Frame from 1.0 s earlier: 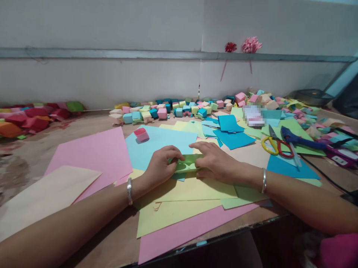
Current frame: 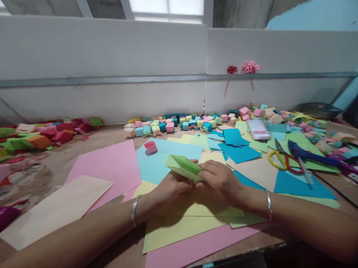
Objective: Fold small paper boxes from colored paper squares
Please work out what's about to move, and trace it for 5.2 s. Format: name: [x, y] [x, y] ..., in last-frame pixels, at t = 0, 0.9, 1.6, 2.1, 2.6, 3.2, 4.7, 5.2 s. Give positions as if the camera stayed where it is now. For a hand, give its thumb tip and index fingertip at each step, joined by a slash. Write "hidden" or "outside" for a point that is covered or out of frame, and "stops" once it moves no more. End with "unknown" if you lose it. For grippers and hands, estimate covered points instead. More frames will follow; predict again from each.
light green folded paper: [183, 167] [197, 181] [204, 191] [207, 186] [200, 192] [196, 194] [207, 195] [208, 204]
left hand: [196, 187]/[198, 165] [200, 195]/[207, 181] [202, 197]/[207, 192] [201, 184]/[207, 168] [197, 186]/[197, 179] [192, 179]/[193, 180] [200, 177]/[198, 177] [200, 182]/[199, 179]
right hand: [198, 182]/[200, 182] [207, 179]/[200, 179] [204, 183]/[204, 184] [211, 169]/[206, 159] [206, 180]/[206, 179] [205, 182]/[203, 182] [205, 176]/[202, 178] [208, 181]/[198, 181]

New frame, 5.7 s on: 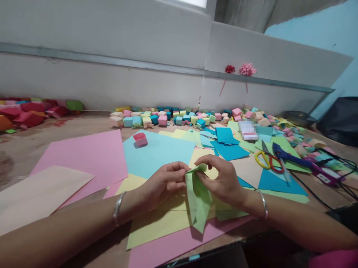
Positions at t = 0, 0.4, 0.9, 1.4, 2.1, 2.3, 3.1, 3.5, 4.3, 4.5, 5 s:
light green folded paper: [198, 197] [196, 205] [186, 187] [186, 192] [192, 206] [195, 208] [194, 222] [193, 231] [194, 212] [193, 213] [193, 218]
left hand: [190, 171]/[190, 175] [182, 187]/[189, 186] [181, 179]/[186, 180] [183, 172]/[183, 172] [182, 183]/[183, 184] [180, 186]/[184, 187] [182, 189]/[185, 191] [185, 194]/[184, 199] [185, 188]/[187, 191] [184, 188]/[188, 190] [183, 192]/[181, 188]
right hand: [199, 171]/[196, 167] [195, 180]/[189, 173] [208, 166]/[201, 165] [196, 171]/[192, 173] [196, 186]/[193, 185] [197, 186]/[193, 188] [195, 187]/[195, 192] [195, 193]/[194, 198] [199, 188]/[196, 189] [199, 188]/[196, 188] [194, 189]/[194, 190]

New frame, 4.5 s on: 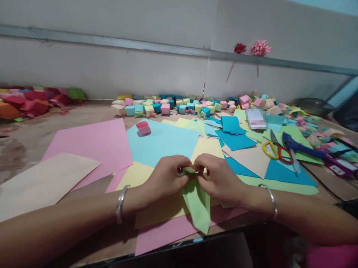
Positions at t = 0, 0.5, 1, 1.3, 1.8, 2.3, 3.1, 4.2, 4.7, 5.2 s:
light green folded paper: [196, 199] [196, 204] [198, 195] [196, 196] [195, 193] [199, 193] [195, 199] [195, 205] [187, 209] [185, 197]
left hand: [187, 176]/[191, 178] [187, 180]/[184, 176] [182, 177]/[189, 174] [184, 174]/[190, 173] [185, 170]/[191, 172] [191, 172]/[194, 173] [189, 176]/[192, 172] [197, 162]/[204, 186] [201, 165]/[205, 187] [195, 158]/[208, 196]
right hand: [203, 176]/[199, 177] [198, 177]/[197, 178] [201, 170]/[198, 175] [202, 170]/[200, 173] [205, 169]/[198, 173] [203, 168]/[197, 172] [202, 173]/[201, 179] [202, 172]/[201, 181] [197, 176]/[203, 185] [200, 173]/[204, 180]

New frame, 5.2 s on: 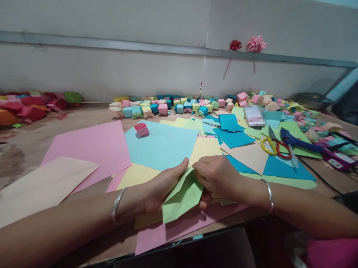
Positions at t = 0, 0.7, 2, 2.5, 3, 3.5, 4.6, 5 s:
light green folded paper: [183, 196] [190, 152] [181, 156] [186, 161] [184, 162] [184, 166] [184, 163] [186, 159]
left hand: [192, 157]/[206, 194] [185, 155]/[195, 159] [184, 158]/[182, 159] [182, 163]/[188, 163] [180, 162]/[186, 161] [184, 162]/[189, 161] [185, 165]/[186, 162] [191, 165]/[186, 158]
right hand: [198, 172]/[202, 179] [199, 156]/[192, 152] [196, 162]/[194, 163] [194, 162]/[191, 164] [194, 165]/[191, 155] [193, 164]/[192, 163] [194, 165]/[192, 160] [196, 159]/[195, 154]

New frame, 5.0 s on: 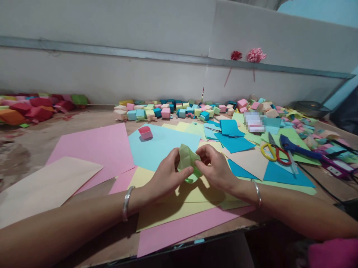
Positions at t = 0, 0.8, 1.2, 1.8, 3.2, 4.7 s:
light green folded paper: [189, 162] [187, 162] [189, 165] [188, 166] [197, 164] [196, 164]
left hand: [193, 168]/[189, 161] [185, 168]/[188, 167] [187, 164]/[189, 168] [186, 167]/[192, 168] [195, 173]/[195, 165] [193, 167]/[191, 163]
right hand: [198, 163]/[197, 158] [199, 169]/[198, 169] [198, 168]/[198, 175] [197, 171]/[198, 167] [198, 162]/[198, 159] [199, 164]/[193, 161]

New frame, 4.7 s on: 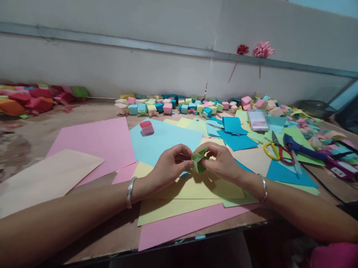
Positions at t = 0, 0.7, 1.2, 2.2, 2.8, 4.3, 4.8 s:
left hand: [195, 163]/[193, 159] [189, 160]/[193, 162] [198, 164]/[195, 162] [195, 161]/[201, 155] [194, 162]/[203, 155] [199, 165]/[201, 152] [194, 155]/[188, 155]

